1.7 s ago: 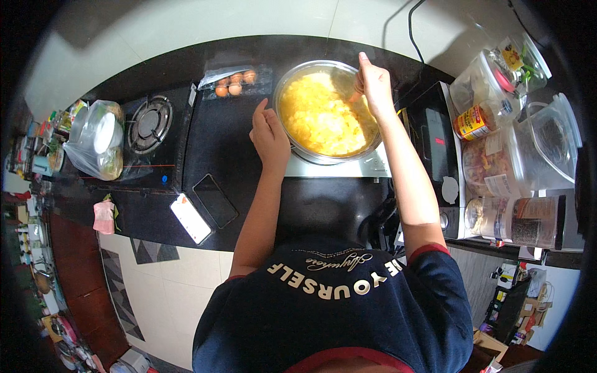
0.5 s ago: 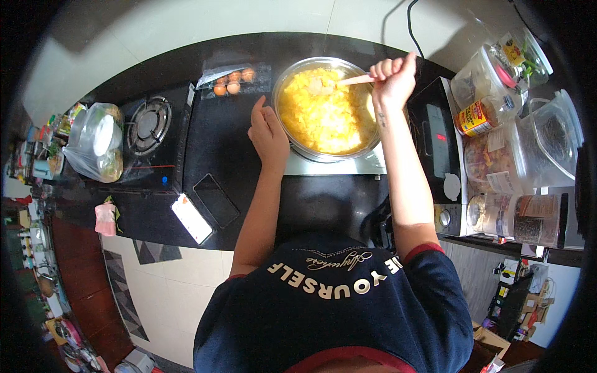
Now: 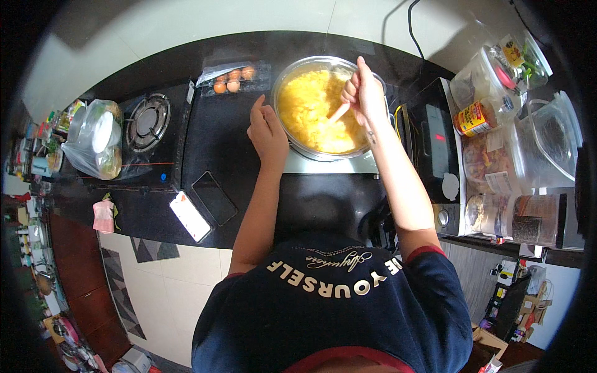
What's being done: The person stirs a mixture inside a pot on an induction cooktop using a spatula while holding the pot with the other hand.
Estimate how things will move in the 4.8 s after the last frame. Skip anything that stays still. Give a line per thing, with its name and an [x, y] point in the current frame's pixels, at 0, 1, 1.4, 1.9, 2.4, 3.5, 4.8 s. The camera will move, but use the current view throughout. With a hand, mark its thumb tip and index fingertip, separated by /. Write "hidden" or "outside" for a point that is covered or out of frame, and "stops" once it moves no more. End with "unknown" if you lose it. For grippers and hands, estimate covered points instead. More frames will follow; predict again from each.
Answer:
pink spatula: [340, 111] [345, 80] [331, 105] [362, 103] [350, 83] [350, 85] [345, 95]
right hand: [363, 59]/[363, 86] [379, 46]/[367, 71] [353, 56]/[355, 82] [415, 60]/[407, 83] [357, 50]/[358, 79] [417, 63]/[400, 79] [409, 64]/[394, 82]

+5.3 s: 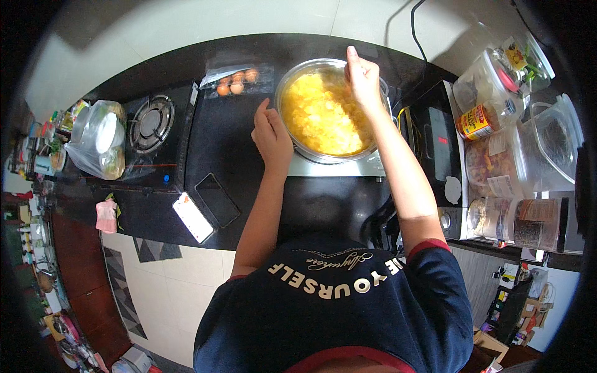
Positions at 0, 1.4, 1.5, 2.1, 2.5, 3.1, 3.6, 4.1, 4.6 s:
pink spatula: [348, 84] [353, 95] [350, 103] [347, 110] [343, 85] [345, 121] [362, 76] [366, 106] [341, 114]
right hand: [352, 48]/[354, 77] [387, 57]/[375, 81] [385, 61]/[375, 86] [399, 80]/[386, 92] [393, 53]/[376, 74] [378, 71]/[373, 91] [422, 46]/[403, 69] [374, 55]/[376, 81] [389, 84]/[377, 99]

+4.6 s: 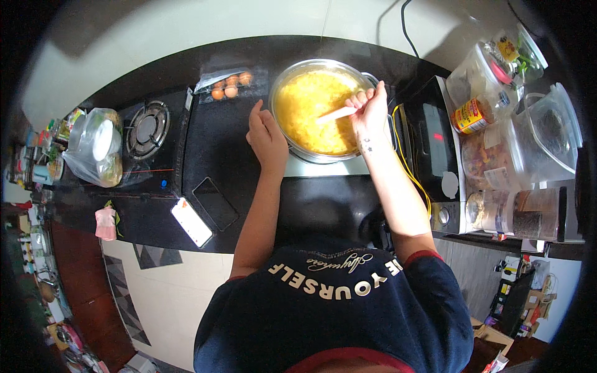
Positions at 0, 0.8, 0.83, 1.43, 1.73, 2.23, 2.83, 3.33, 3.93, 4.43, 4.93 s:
pink spatula: [337, 114] [334, 113] [336, 115] [344, 96] [335, 83] [335, 116] [346, 65] [360, 102] [342, 99] [347, 92] [338, 120]
right hand: [384, 82]/[372, 98] [358, 61]/[354, 91] [360, 62]/[357, 92] [414, 78]/[395, 88] [381, 48]/[364, 72] [352, 60]/[355, 86] [378, 20]/[370, 48] [357, 47]/[367, 73] [401, 75]/[385, 88] [371, 51]/[361, 77] [371, 75]/[365, 95]

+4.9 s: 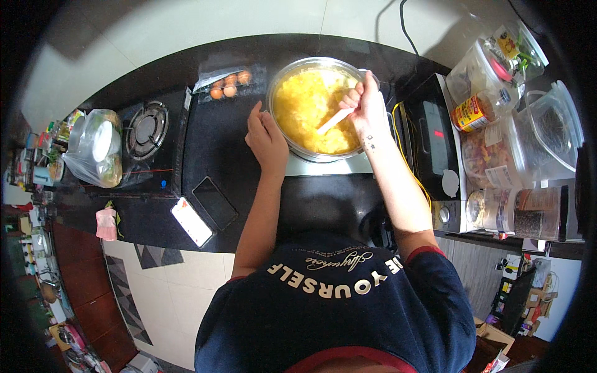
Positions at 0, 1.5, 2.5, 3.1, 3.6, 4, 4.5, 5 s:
pink spatula: [337, 117] [335, 106] [333, 115] [340, 77] [361, 106] [338, 115] [339, 81] [339, 116]
right hand: [370, 72]/[363, 93] [384, 79]/[372, 89] [359, 65]/[354, 89] [390, 41]/[372, 65] [369, 54]/[373, 80] [369, 76]/[363, 92] [383, 45]/[367, 69] [363, 64]/[361, 88]

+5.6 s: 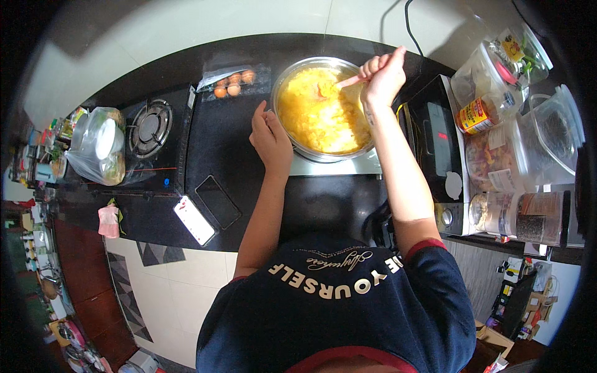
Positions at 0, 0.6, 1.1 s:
pink spatula: [348, 82] [350, 121] [351, 87]
right hand: [406, 49]/[386, 69] [368, 65]/[369, 92] [414, 59]/[396, 78]

